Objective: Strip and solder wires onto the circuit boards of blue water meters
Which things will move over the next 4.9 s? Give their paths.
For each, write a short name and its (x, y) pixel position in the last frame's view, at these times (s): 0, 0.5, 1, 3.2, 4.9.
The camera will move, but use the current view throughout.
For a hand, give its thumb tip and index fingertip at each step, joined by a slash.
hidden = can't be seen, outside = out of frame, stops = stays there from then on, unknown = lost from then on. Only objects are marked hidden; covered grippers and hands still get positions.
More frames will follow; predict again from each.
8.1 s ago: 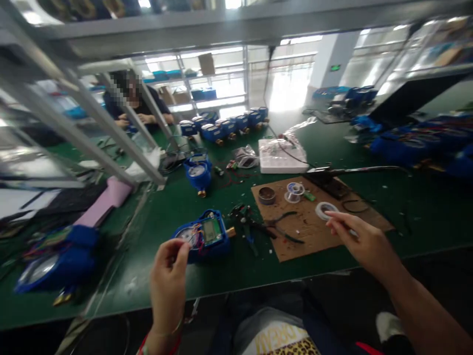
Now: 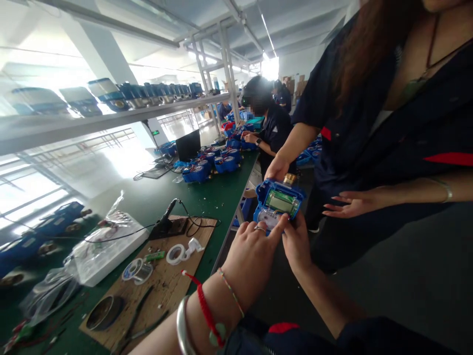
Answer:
dark-handled cutting pliers: (138, 323) (138, 323) (138, 323) (138, 323) outside
left hand: (270, 245)/(285, 217) (271, 235)/(287, 216) (271, 235)/(289, 210) unknown
right hand: (280, 218)/(285, 208) (280, 217)/(286, 204) (285, 214)/(292, 198) unknown

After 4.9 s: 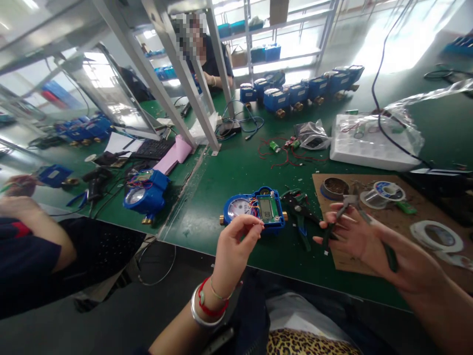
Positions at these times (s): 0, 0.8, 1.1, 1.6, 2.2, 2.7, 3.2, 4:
dark-handled cutting pliers: (356, 219) (280, 237) (279, 239) (284, 236) (346, 195) (294, 212) (287, 210) (280, 208)
left hand: (262, 225)/(263, 225) (259, 228)/(261, 229) (258, 226)/(261, 231) (260, 227)/(263, 231) (254, 224)/(257, 230) (234, 212)/(238, 207) (257, 202)/(258, 202) (255, 204)/(257, 206)
right hand: (339, 227)/(319, 214) (282, 244)/(273, 234) (279, 243)/(271, 233) (286, 247)/(275, 234) (324, 214)/(326, 207) (291, 221)/(287, 214) (288, 219)/(281, 210) (286, 215)/(275, 207)

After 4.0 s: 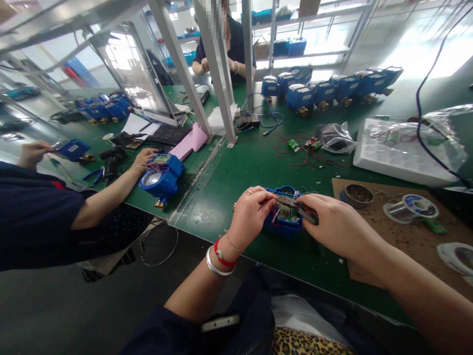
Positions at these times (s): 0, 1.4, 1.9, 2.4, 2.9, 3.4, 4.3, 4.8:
dark-handled cutting pliers: (301, 208) hidden (340, 212) (355, 212) (360, 215) stops
left hand: (277, 201)/(278, 203) (277, 200)/(278, 206) (268, 209)/(264, 199) (270, 222)/(272, 217) (269, 217)/(270, 216) (268, 215)/(270, 214) (273, 213)/(274, 218) (273, 214)/(274, 218)

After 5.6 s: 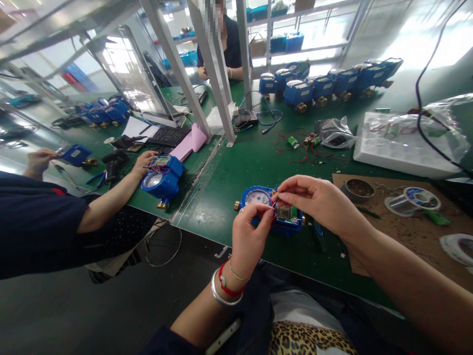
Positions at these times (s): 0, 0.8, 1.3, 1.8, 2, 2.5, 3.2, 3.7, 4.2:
left hand: (272, 211)/(275, 214) (271, 214)/(262, 199) (273, 219)/(268, 209) (267, 217)/(269, 218) (267, 216)/(269, 216) (274, 218)/(273, 210) (269, 210)/(271, 211) stops
right hand: (277, 197)/(278, 195) (272, 209)/(272, 199) (273, 206)/(274, 203) (272, 212)/(271, 205) (272, 212)/(271, 206) (276, 212)/(276, 214) (283, 201)/(280, 200) (275, 199)/(271, 198) (277, 199)/(270, 197)

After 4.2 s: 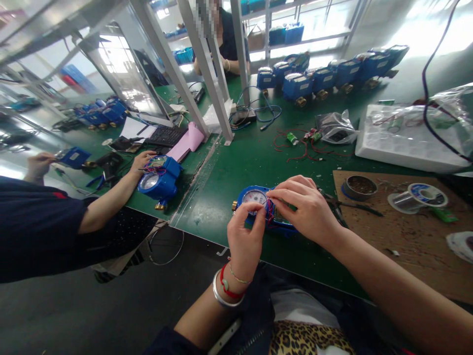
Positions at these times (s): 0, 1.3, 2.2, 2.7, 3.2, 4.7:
round tin of soldering flux: (360, 186) (347, 183) (294, 230) (342, 189) (356, 183) (367, 180)
left hand: (264, 210)/(265, 210) (273, 215)/(275, 219) (277, 220)/(279, 221) (263, 217)/(265, 220) (262, 207)/(265, 207) (261, 207)/(262, 213)
right hand: (273, 200)/(266, 198) (337, 200)/(359, 156) (305, 238)/(289, 212) (328, 205)/(349, 171) (343, 190)/(370, 167) (284, 220)/(283, 196)

